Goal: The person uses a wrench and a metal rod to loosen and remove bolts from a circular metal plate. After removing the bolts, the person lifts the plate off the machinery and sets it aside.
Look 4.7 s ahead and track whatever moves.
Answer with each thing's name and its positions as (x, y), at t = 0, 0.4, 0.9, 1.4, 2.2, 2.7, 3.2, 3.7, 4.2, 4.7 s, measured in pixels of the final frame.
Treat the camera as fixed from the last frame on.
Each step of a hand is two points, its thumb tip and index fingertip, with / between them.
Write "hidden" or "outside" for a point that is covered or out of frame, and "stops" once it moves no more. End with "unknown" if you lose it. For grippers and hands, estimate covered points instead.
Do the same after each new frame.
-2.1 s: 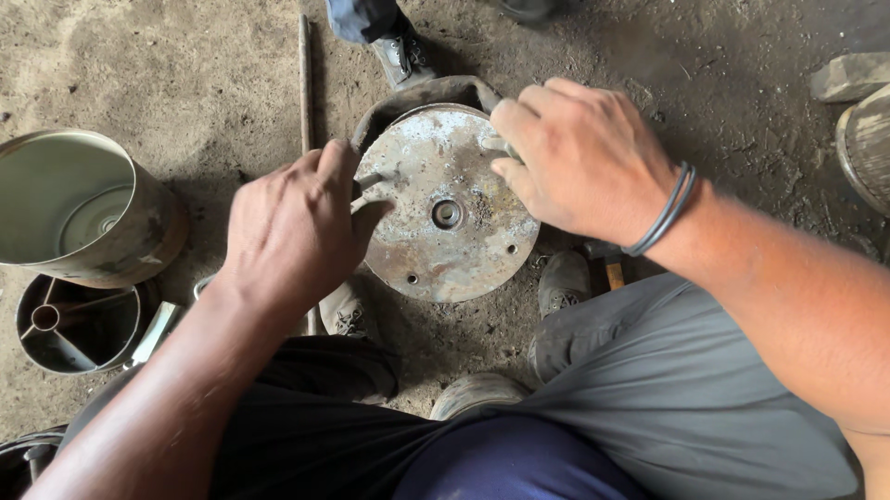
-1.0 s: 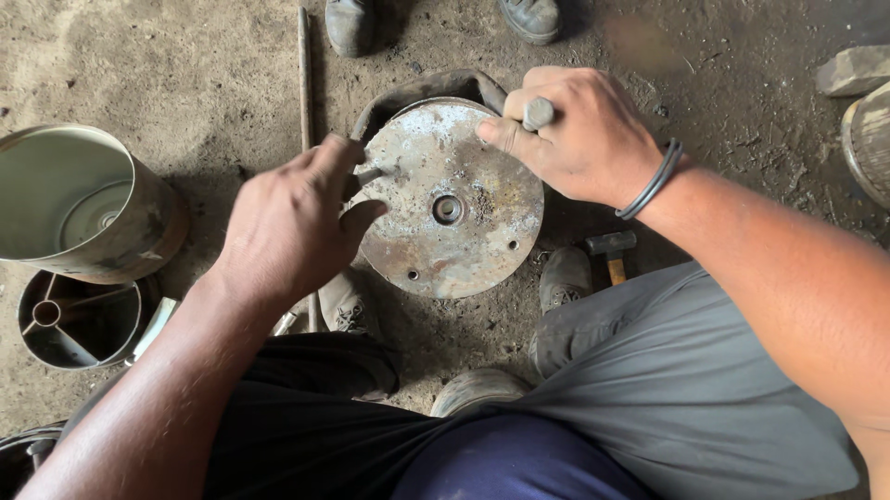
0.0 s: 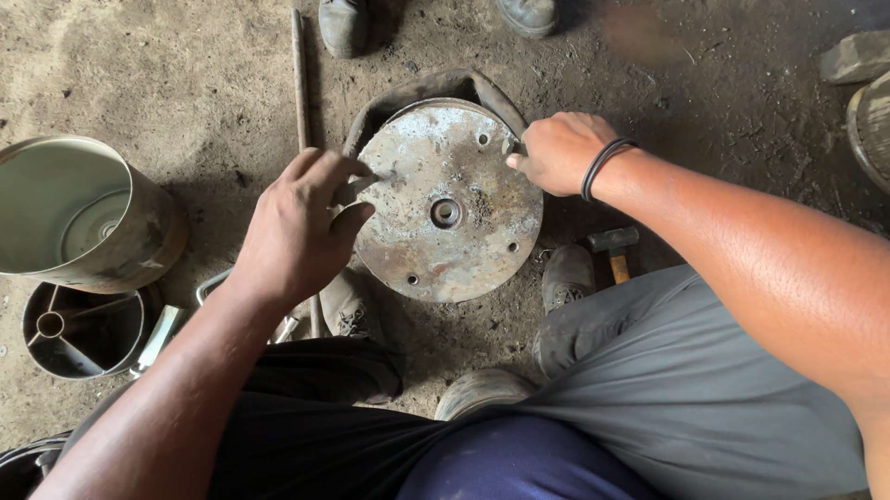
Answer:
left hand: (369, 204)/(357, 183) (370, 194)/(356, 184) (370, 192)/(356, 180) (360, 203)/(345, 193) (368, 197)/(321, 212) (365, 193)/(326, 196) (332, 196)/(348, 174) (364, 197)/(346, 178) (373, 180)/(325, 199) (376, 206)/(329, 204)

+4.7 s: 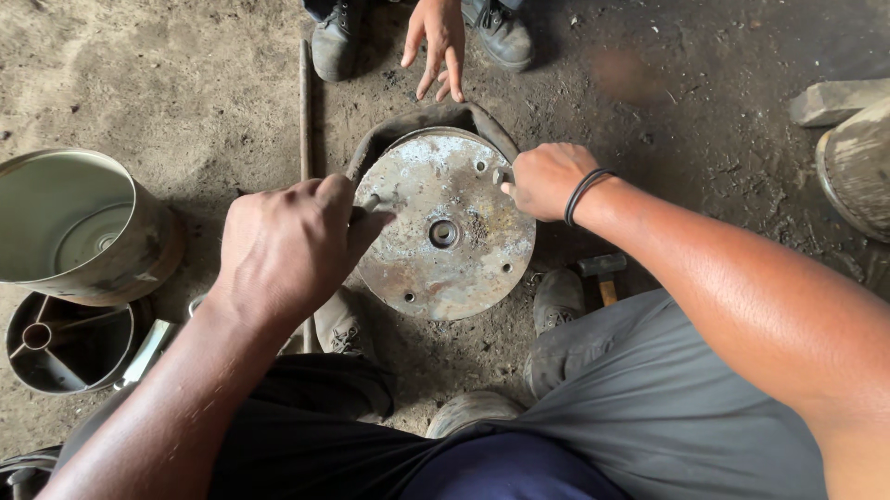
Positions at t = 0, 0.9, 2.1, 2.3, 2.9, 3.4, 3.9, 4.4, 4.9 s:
round metal plate with ribbed underside: (444, 226) (444, 226) (440, 236) (440, 240) (449, 254) (291, 190) (216, 203) (233, 206) (249, 183)
long steel bolt: (363, 208) (449, 200) (559, 239) (564, 263) (559, 303) (487, 226) (526, 206) (525, 199) (549, 210)
long steel bolt: (502, 176) (473, 171) (563, 234) (569, 259) (565, 298) (492, 219) (540, 205) (539, 197) (562, 209)
left hand: (378, 223)/(333, 220) (442, 185)/(440, 193) (392, 171)/(376, 175) (413, 175)/(400, 162) (425, 177)/(422, 172) (276, 161)/(228, 137) (230, 173)/(200, 177) (185, 160)/(188, 176) (182, 151)/(189, 153)
right hand: (505, 190)/(533, 188) (454, 177)/(462, 200) (523, 196)/(536, 224) (528, 216)/(540, 247) (543, 252)/(542, 279) (451, 174)/(439, 193) (484, 156)/(476, 186) (482, 148)/(478, 184) (503, 164)/(499, 193)

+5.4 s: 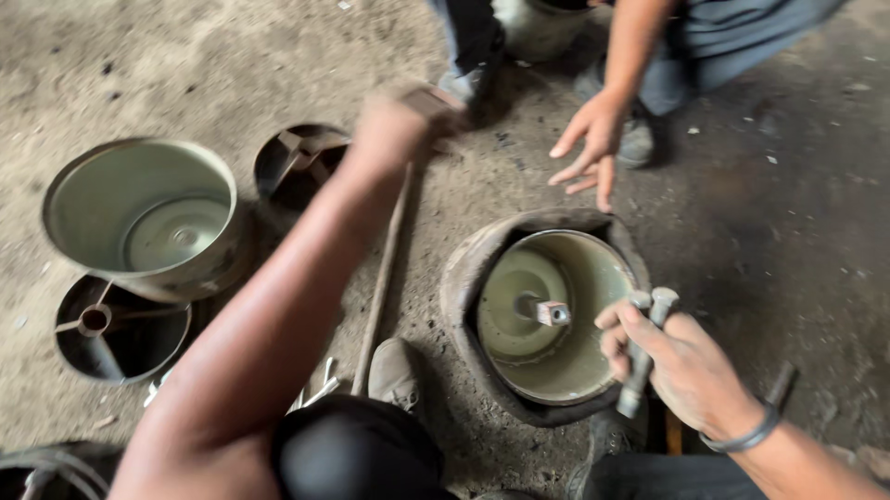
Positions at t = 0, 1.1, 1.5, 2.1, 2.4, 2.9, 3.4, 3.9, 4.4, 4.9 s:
long steel bolt: (633, 347) (305, 232) (312, 217) (305, 209) stops
long steel bolt: (647, 350) (314, 232) (320, 216) (312, 212) stops
left hand: (436, 114)/(445, 103) (316, 237)/(318, 246) (310, 235)/(309, 243) (511, 93)/(499, 50) (554, 192)/(533, 166) (397, 204)/(386, 211) (456, 217)/(453, 233) (489, 225)/(478, 225) (532, 229)/(516, 213) (504, 223)/(488, 210)
right hand: (633, 311)/(608, 328) (606, 374)/(604, 381) (605, 377)/(606, 380) (637, 260)/(650, 252) (644, 272)/(658, 261) (647, 242)/(661, 232) (695, 220)/(704, 215) (725, 230)/(723, 244) (693, 234)/(705, 236) (786, 264)/(797, 254)

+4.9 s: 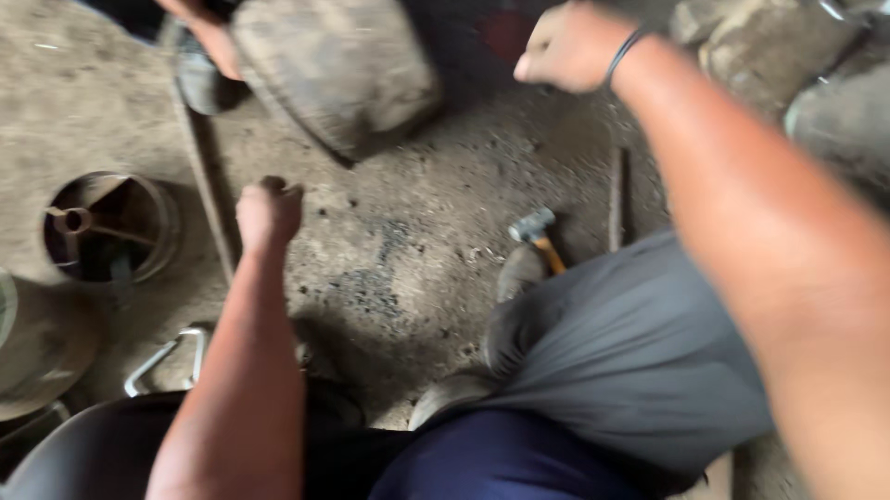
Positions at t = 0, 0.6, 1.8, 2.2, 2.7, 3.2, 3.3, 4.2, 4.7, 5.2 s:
metal drum in a rubber sleeve: (338, 72) (338, 72) (338, 72) (338, 72) (338, 72) (263, 178) (245, 180) (244, 175) (252, 169) (247, 168)
small sledgehammer with orange handle: (538, 235) (538, 235) (662, 442) (693, 453) hidden hidden hidden hidden hidden hidden
left hand: (302, 188)/(286, 185) (413, 257)/(402, 239) (411, 294)/(404, 278) (376, 324)/(363, 314) (304, 239)/(300, 249) (271, 231)/(242, 240) (269, 235)/(240, 242) (332, 252)/(281, 240) (348, 250)/(337, 250) (346, 254)/(341, 249)
right hand: (525, 77)/(539, 62) (580, 315)/(585, 315) (660, 380)/(680, 376) (677, 370)/(701, 365) (674, 346)/(688, 346) (549, 161)/(560, 135) (489, 163)/(505, 140) (372, 203)/(396, 208) (381, 206)/(410, 207) (375, 192)/(401, 197)

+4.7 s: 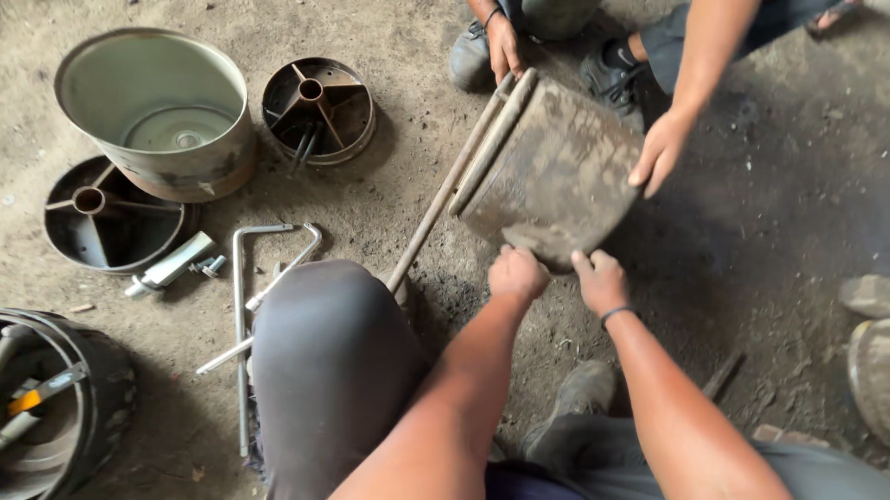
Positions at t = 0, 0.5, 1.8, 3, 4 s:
metal drum in a rubber sleeve: (552, 169) (555, 169) (584, 163) (599, 166) (594, 150)
left hand: (534, 265)/(519, 258) (536, 267)/(529, 260) (536, 247)/(529, 239) (485, 143)/(486, 155) (463, 177)/(457, 183)
right hand: (575, 253)/(589, 269) (584, 241)/(590, 258) (610, 215)/(609, 230) (597, 209)/(614, 212) (616, 197)/(598, 209)

